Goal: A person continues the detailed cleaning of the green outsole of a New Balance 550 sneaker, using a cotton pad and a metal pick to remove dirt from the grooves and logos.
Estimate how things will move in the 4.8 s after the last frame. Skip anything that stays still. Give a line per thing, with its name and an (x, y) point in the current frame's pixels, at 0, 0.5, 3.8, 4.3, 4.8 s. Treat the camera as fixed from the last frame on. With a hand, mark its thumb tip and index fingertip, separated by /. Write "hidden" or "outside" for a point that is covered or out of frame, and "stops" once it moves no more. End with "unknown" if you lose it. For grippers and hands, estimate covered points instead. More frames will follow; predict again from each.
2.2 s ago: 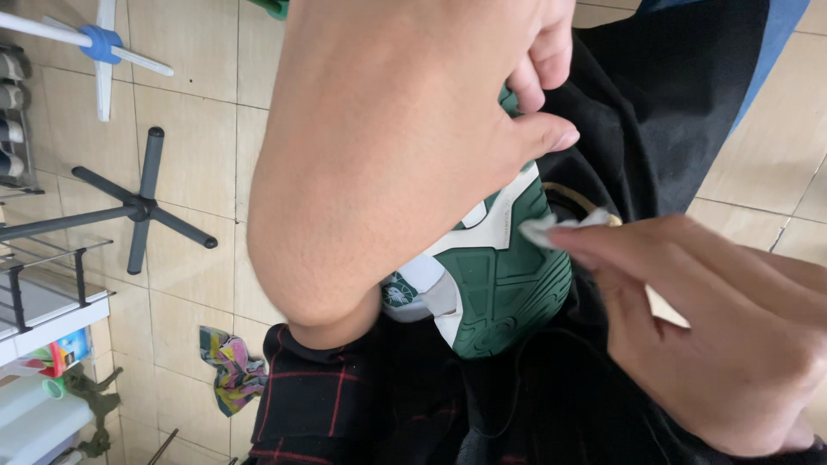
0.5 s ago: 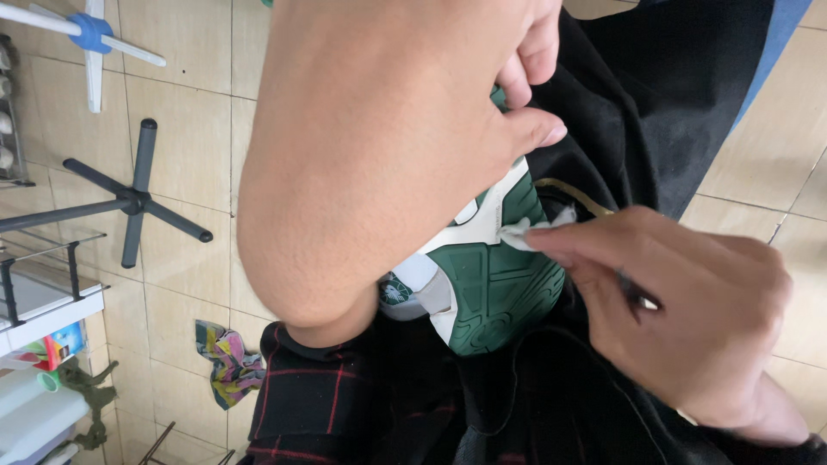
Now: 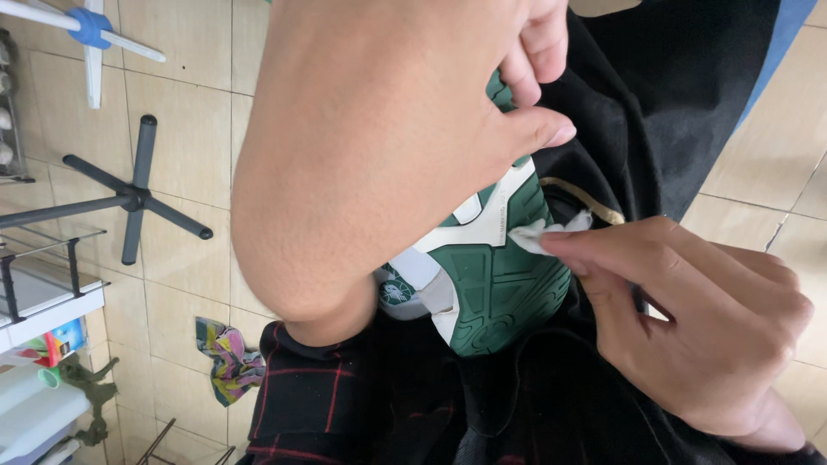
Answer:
left hand: (563, 142)/(526, 112) (563, 149)/(525, 118) (562, 135)/(521, 101) (564, 123)/(524, 88) (568, 123)/(527, 86)
right hand: (586, 217)/(551, 238) (606, 210)/(548, 243) (594, 228)/(558, 250) (601, 225)/(548, 247) (612, 222)/(551, 249)

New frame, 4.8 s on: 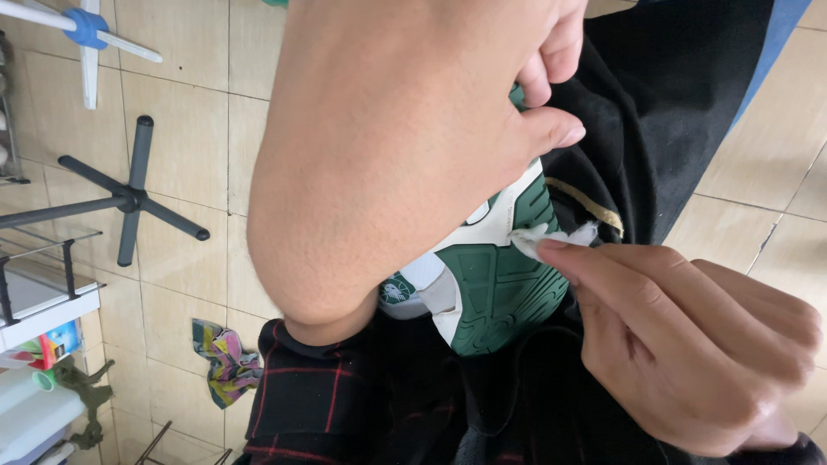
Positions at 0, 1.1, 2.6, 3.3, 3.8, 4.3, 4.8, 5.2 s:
white cotton pad: (547, 238) (569, 223) (551, 224) (559, 225) stops
left hand: (568, 121)/(528, 84) (573, 118)/(529, 84) (574, 111)/(540, 74) stops
right hand: (611, 220)/(550, 247) (626, 212)/(569, 239) (620, 201)/(551, 235) (609, 206)/(565, 233) (608, 203)/(556, 231) (586, 214)/(544, 230) (628, 207)/(551, 230) (626, 204)/(563, 228)

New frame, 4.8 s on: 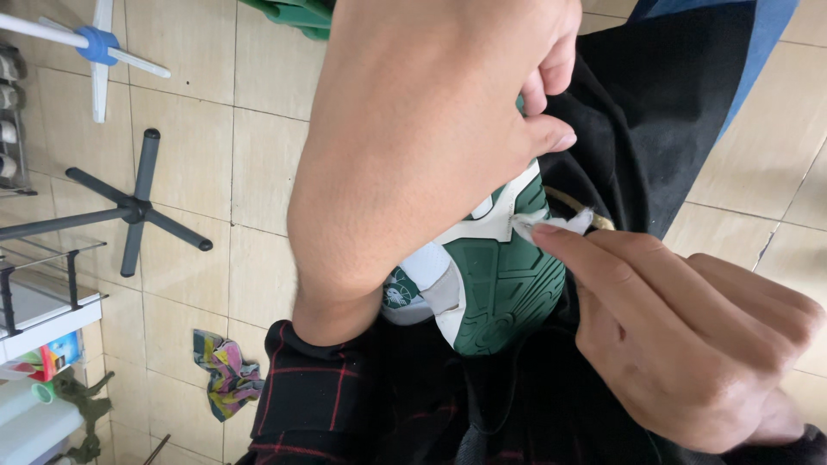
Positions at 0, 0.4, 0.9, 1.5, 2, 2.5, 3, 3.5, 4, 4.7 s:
white cotton pad: (547, 223) (552, 224) (546, 226) (551, 226) (550, 228) (556, 226) (572, 221) (555, 222) (562, 224) (570, 222)
left hand: (567, 124)/(536, 81) (570, 124)/(537, 83) (565, 121)/(535, 87) (561, 116)/(533, 85) (562, 115)/(533, 92) (565, 120)/(536, 95) (561, 121)/(530, 99) (564, 129)/(533, 108) (574, 120)/(545, 98) (567, 125)/(541, 85)
right hand: (619, 211)/(547, 233) (617, 208)/(558, 230) (625, 205)/(547, 235) (601, 206)/(556, 233) (611, 222)/(546, 241) (619, 202)/(554, 235) (641, 207)/(569, 238) (615, 202)/(554, 236) (610, 202)/(563, 235) (610, 211)/(568, 242)

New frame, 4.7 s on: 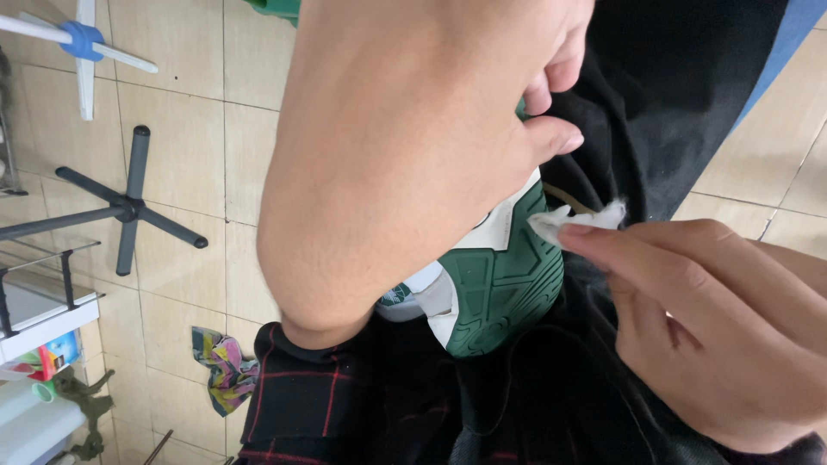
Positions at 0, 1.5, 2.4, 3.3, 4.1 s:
green and white sneaker: (491, 245) (492, 236) (471, 253) (499, 266) (484, 254)
white cotton pad: (570, 221) (545, 223) (587, 248) (619, 263) (580, 243)
left hand: (566, 119)/(540, 79) (561, 124)/(534, 88) (602, 210)/(571, 185) (645, 207)/(655, 183) (594, 202)/(597, 188)
right hand: (611, 209)/(568, 241) (583, 216)/(537, 238) (649, 243)/(599, 262) (702, 278)/(607, 286) (637, 246)/(576, 259)

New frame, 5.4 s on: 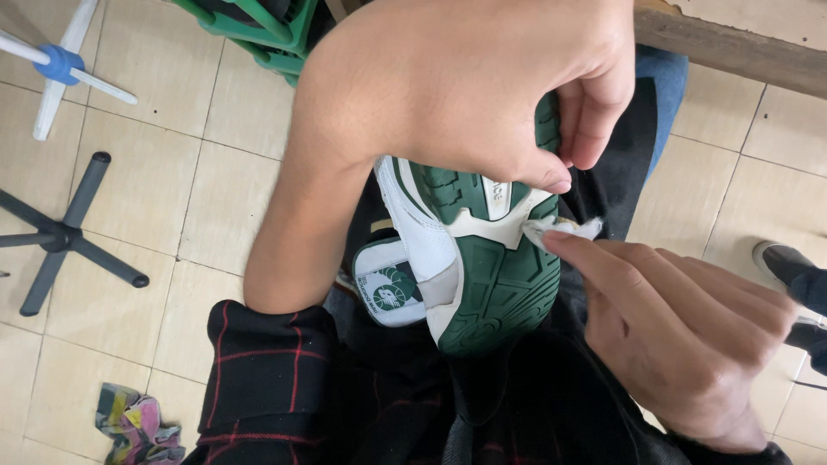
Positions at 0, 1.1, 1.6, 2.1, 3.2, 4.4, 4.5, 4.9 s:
left hand: (568, 184)/(564, 177) (548, 167)/(553, 136) (558, 173)/(569, 137) (557, 170)/(570, 135) (545, 172)/(556, 149) (547, 173)/(558, 148) (548, 172)/(558, 147) (554, 169)/(563, 141)
right hand: (598, 214)/(556, 243) (605, 217)/(543, 228) (619, 215)/(564, 232) (624, 203)/(558, 237) (623, 225)/(553, 235) (632, 226)/(561, 243) (631, 221)/(558, 243) (631, 217)/(557, 240)

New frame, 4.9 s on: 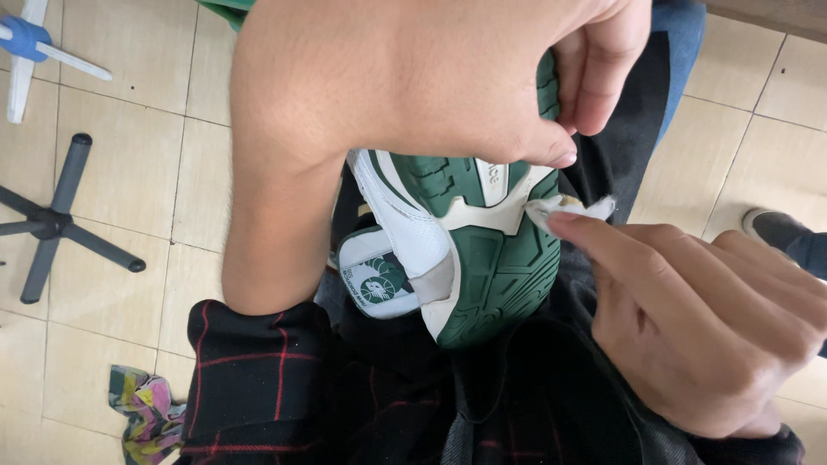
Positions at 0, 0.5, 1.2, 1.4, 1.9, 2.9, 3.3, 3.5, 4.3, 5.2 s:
white cotton pad: (563, 208) (549, 205) (551, 208) (558, 206) (551, 208) (554, 201) (565, 205) (558, 205) (565, 180) (547, 205)
left hand: (561, 147)/(571, 115) (553, 152)/(563, 129) (556, 152)/(573, 134) (558, 146)/(574, 126) (549, 150)/(567, 122) (562, 153)/(571, 118) (554, 144)/(575, 120) (564, 147)/(574, 119) (547, 140)/(562, 114) (547, 137)/(572, 123)
right hand: (647, 198)/(562, 226) (611, 199)/(549, 221) (602, 208)/(565, 220) (611, 200)/(560, 218) (606, 192)/(554, 216) (624, 191)/(556, 218) (631, 191)/(571, 216) (620, 199)/(566, 218) (605, 180)/(570, 196) (597, 194)/(567, 208)

